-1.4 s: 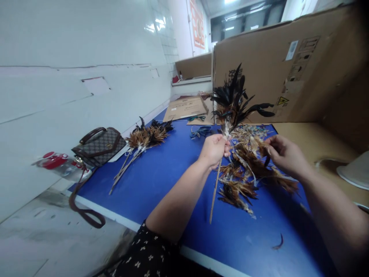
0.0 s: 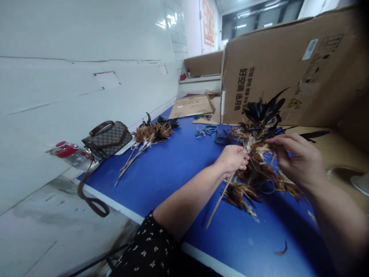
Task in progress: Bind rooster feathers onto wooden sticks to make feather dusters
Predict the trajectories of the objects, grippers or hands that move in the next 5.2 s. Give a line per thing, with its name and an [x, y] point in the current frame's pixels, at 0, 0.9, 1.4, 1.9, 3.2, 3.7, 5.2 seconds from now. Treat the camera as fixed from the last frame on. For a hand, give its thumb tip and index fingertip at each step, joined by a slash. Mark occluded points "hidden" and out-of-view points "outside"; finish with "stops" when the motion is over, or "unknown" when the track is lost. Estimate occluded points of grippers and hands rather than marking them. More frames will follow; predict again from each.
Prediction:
black and brown feather duster on a wooden stick: [251, 138] [252, 142] [266, 152] [264, 151] [252, 130] [266, 135] [255, 138]
left hand: [246, 154]/[246, 155] [252, 158]/[250, 159] [260, 167]/[257, 171] [256, 169]/[255, 173] [256, 139]/[248, 150] [270, 151]/[259, 162] [262, 151]/[255, 159]
right hand: [275, 144]/[267, 144] [261, 155]/[257, 152] [273, 156]/[265, 159] [264, 160]/[263, 163] [256, 150]/[254, 151] [263, 149]/[261, 157] [268, 147]/[266, 153]

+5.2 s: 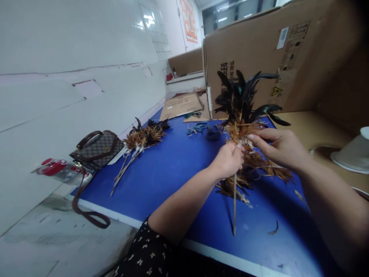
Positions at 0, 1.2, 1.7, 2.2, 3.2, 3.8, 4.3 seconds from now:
black and brown feather duster on a wooden stick: [239, 129] [239, 132] [247, 139] [245, 136] [236, 125] [246, 126] [248, 125]
left hand: [247, 141]/[241, 149] [243, 148]/[240, 152] [253, 157]/[249, 161] [255, 150]/[245, 157] [241, 142]/[237, 147] [234, 157]/[237, 151] [232, 151]/[236, 147]
right hand: [250, 135]/[251, 142] [256, 143]/[247, 144] [263, 142]/[253, 151] [253, 143]/[244, 148] [241, 149]/[237, 149] [240, 151]/[245, 158] [238, 143]/[238, 150]

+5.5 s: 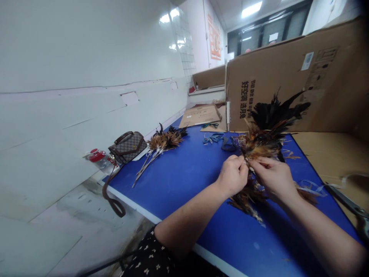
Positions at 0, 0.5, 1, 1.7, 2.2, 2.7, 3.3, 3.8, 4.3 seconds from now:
black and brown feather duster on a wooden stick: [258, 146] [255, 147] [256, 145] [248, 148] [246, 152] [244, 153] [243, 156] [240, 158] [246, 160]
left hand: [245, 162]/[243, 171] [240, 166]/[238, 174] [243, 168]/[248, 165] [241, 165]/[242, 174] [237, 171]/[238, 177] [235, 172]/[235, 178] [233, 174]/[232, 182] [231, 175]/[231, 183] [228, 181]/[231, 176]
right hand: [249, 161]/[249, 169] [242, 164]/[250, 172] [244, 161]/[245, 163] [240, 164]/[246, 171] [237, 168]/[242, 176] [236, 172]/[245, 184] [234, 172]/[237, 180] [231, 172]/[239, 184] [237, 175]/[237, 180]

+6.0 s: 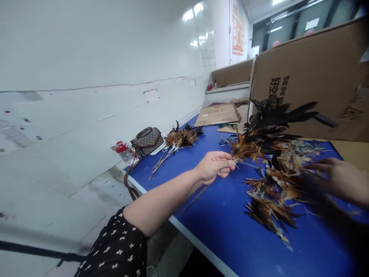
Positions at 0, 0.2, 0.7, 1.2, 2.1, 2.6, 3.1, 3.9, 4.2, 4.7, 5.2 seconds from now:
black and brown feather duster on a wooden stick: [249, 146] [254, 146] [266, 160] [259, 171] [273, 182] [266, 201] [237, 151] [262, 156] [264, 160] [256, 156] [253, 149]
left hand: [240, 164]/[232, 160] [249, 165]/[238, 160] [261, 177]/[252, 172] [252, 183]/[247, 181] [245, 186]/[246, 186] [235, 191]/[247, 190] [229, 162]/[225, 164] [260, 170]/[248, 174] [260, 173]/[250, 177] [257, 169]/[248, 173] [249, 172]/[254, 172]

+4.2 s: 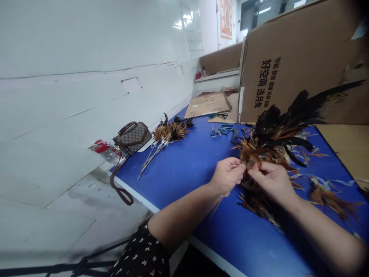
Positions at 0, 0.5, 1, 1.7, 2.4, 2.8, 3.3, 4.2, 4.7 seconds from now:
black and brown feather duster on a wooden stick: [257, 150] [249, 146] [245, 139] [248, 146] [247, 150] [246, 154] stops
left hand: [254, 164]/[242, 168] [250, 160]/[241, 164] [242, 163]/[246, 163] [244, 167]/[237, 178] [247, 171]/[236, 179] [249, 179]/[238, 179] [253, 178]/[241, 179] [245, 167]/[239, 176] unknown
right hand: [246, 168]/[257, 180] [245, 166]/[253, 179] [251, 160]/[249, 161] [245, 164]/[246, 162] [243, 163]/[246, 165] [243, 166]/[243, 162] [242, 167]/[244, 169] [243, 165]/[244, 163] [241, 166]/[246, 156]

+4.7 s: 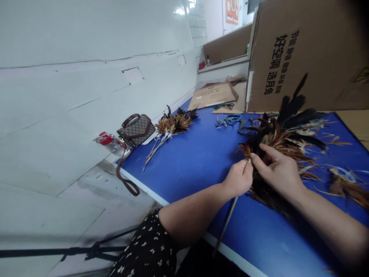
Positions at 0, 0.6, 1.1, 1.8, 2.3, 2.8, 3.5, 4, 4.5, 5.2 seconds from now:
black and brown feather duster on a wooden stick: [257, 145] [259, 143] [255, 142] [248, 140] [253, 139] [249, 138] [250, 138] [246, 140] [252, 139] [270, 133]
right hand: [251, 155]/[256, 145] [251, 157]/[253, 156] [250, 160]/[251, 153] [252, 152]/[256, 160] [256, 152]/[259, 159] [251, 161]/[256, 162] [248, 163]/[259, 177] [250, 162]/[262, 177] unknown

